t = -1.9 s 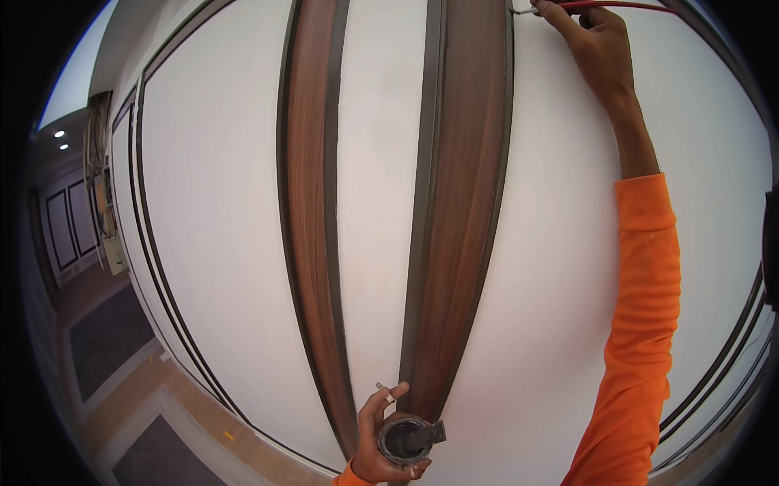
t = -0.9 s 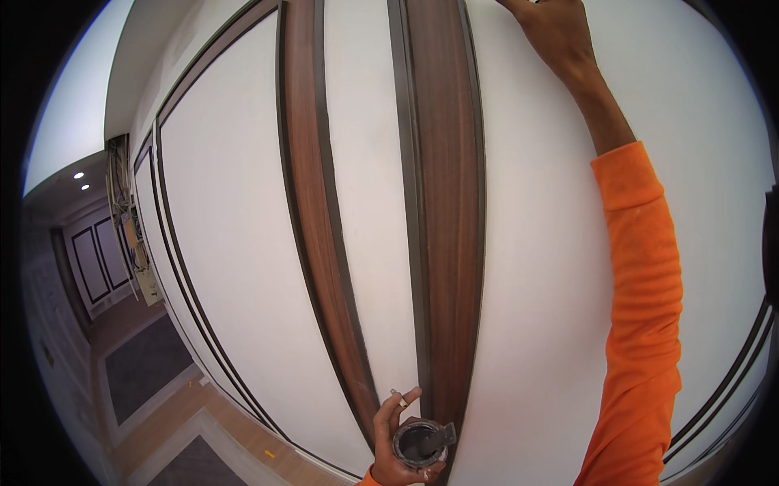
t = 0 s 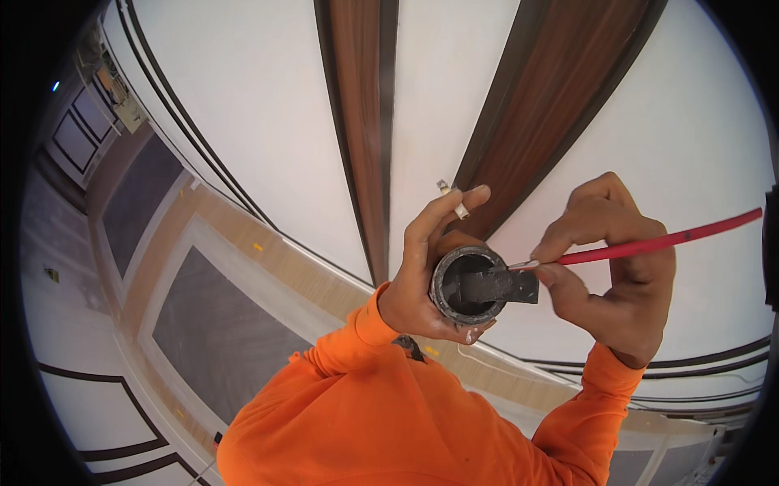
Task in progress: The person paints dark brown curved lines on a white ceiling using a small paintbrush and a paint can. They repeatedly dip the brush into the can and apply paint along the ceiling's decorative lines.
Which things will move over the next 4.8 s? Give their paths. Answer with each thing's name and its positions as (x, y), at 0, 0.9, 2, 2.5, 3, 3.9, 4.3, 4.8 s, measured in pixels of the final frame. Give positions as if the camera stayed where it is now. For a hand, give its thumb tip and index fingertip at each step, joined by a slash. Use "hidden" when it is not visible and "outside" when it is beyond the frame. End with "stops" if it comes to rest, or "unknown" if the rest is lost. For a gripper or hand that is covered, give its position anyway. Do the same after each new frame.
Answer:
small red-handled paintbrush: (633, 248) (606, 240) hidden hidden hidden hidden hidden hidden
small purple-labelled paint can: (470, 286) (475, 280) (413, 241) (415, 246) (440, 242) (461, 231) stops
cigarette: (453, 199) (456, 198) (386, 172) (388, 176) (419, 174) (447, 163) stops
left hand: (491, 340)/(454, 189) (496, 329)/(456, 185) (448, 275)/(380, 159) (452, 280)/(364, 158) (478, 265)/(397, 157) (493, 258)/(429, 151) (494, 254)/(428, 151) (495, 252)/(430, 151)
right hand: (553, 281)/(556, 258) (535, 286)/(523, 271) unknown

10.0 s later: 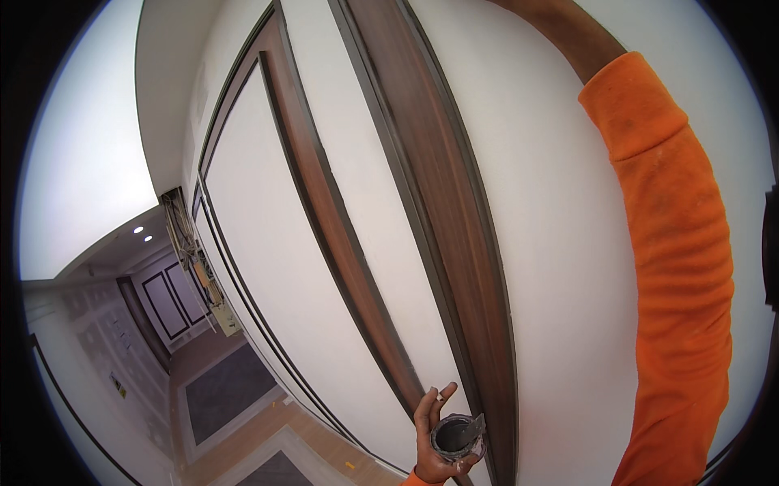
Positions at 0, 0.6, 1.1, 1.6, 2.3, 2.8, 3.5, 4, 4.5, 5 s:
small red-handled paintbrush: hidden hidden hidden outside (492, 470) (493, 483) (528, 458) (562, 330) outside hidden
small purple-labelled paint can: (456, 437) (453, 438) (443, 442) (435, 443) (433, 467) (440, 478) (467, 472) (453, 452) (413, 431) (419, 428)
cigarette: (438, 395) (433, 395) (424, 401) (417, 400) (425, 414) (433, 426) (461, 417) (435, 403) (394, 384) (399, 380)
left hand: (481, 452)/(433, 390) (476, 454)/(427, 392) (467, 461)/(421, 395) (458, 464)/(419, 392) outside/(420, 406) outside/(427, 419) outside/(456, 412) (475, 476)/(430, 398) (435, 452)/(388, 379) (433, 453)/(393, 372)
right hand: outside outside outside outside (456, 482)/(450, 465) outside/(447, 478) (499, 468)/(484, 459) (538, 323)/(557, 324) outside outside

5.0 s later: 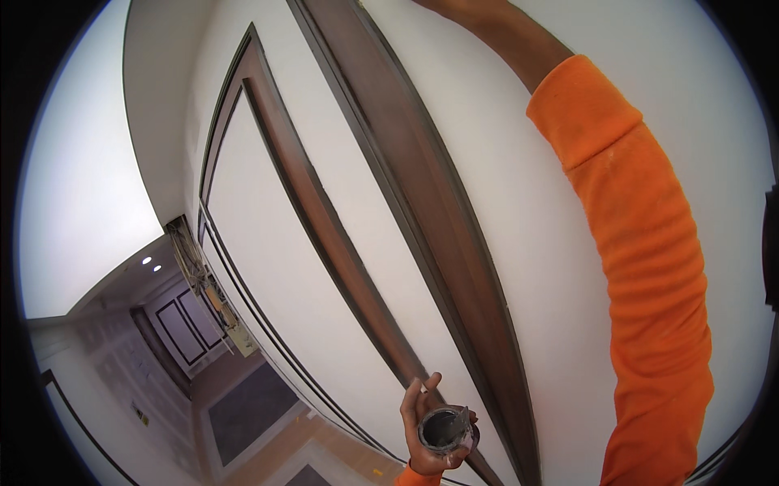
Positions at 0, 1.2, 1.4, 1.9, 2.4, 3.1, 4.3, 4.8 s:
small purple-labelled paint can: (447, 430) (467, 429) (466, 430) (467, 432) hidden hidden hidden hidden
cigarette: (422, 386) (443, 387) (442, 388) (443, 390) hidden hidden hidden hidden
left hand: (463, 452)/(415, 381) (483, 449)/(436, 381) stops

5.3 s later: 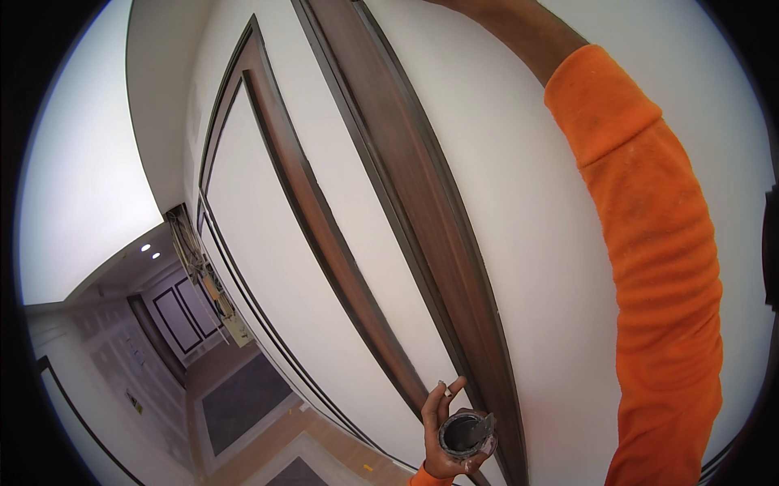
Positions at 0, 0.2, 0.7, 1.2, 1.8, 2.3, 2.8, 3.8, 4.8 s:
small red-handled paintbrush: hidden hidden (366, 2) hidden hidden hidden outside outside (682, 319)
small purple-labelled paint can: hidden (470, 434) (468, 435) (466, 435) (473, 431) (469, 433) (448, 436) (444, 439) (441, 443)
cigarette: hidden (449, 389) (449, 389) (448, 389) (455, 385) (450, 388) (428, 393) (419, 399) (440, 396)
right hand: outside outside outside outside outside outside outside outside (653, 300)/(660, 305)

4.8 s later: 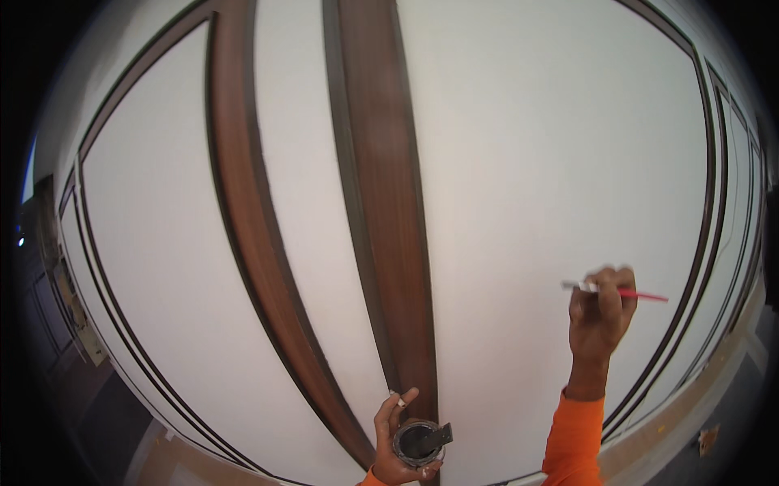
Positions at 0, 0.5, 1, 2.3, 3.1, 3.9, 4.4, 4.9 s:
small red-handled paintbrush: (615, 292) outside outside hidden outside outside outside outside
small purple-labelled paint can: (419, 443) outside outside outside outside outside outside outside
cigarette: (398, 400) (401, 447) outside hidden hidden outside outside outside
left hand: (437, 468)/(385, 395) outside/(393, 434) outside/(378, 473) outside outside outside outside outside/(384, 484)
right hand: (597, 283)/(596, 287) outside outside outside outside outside outside outside

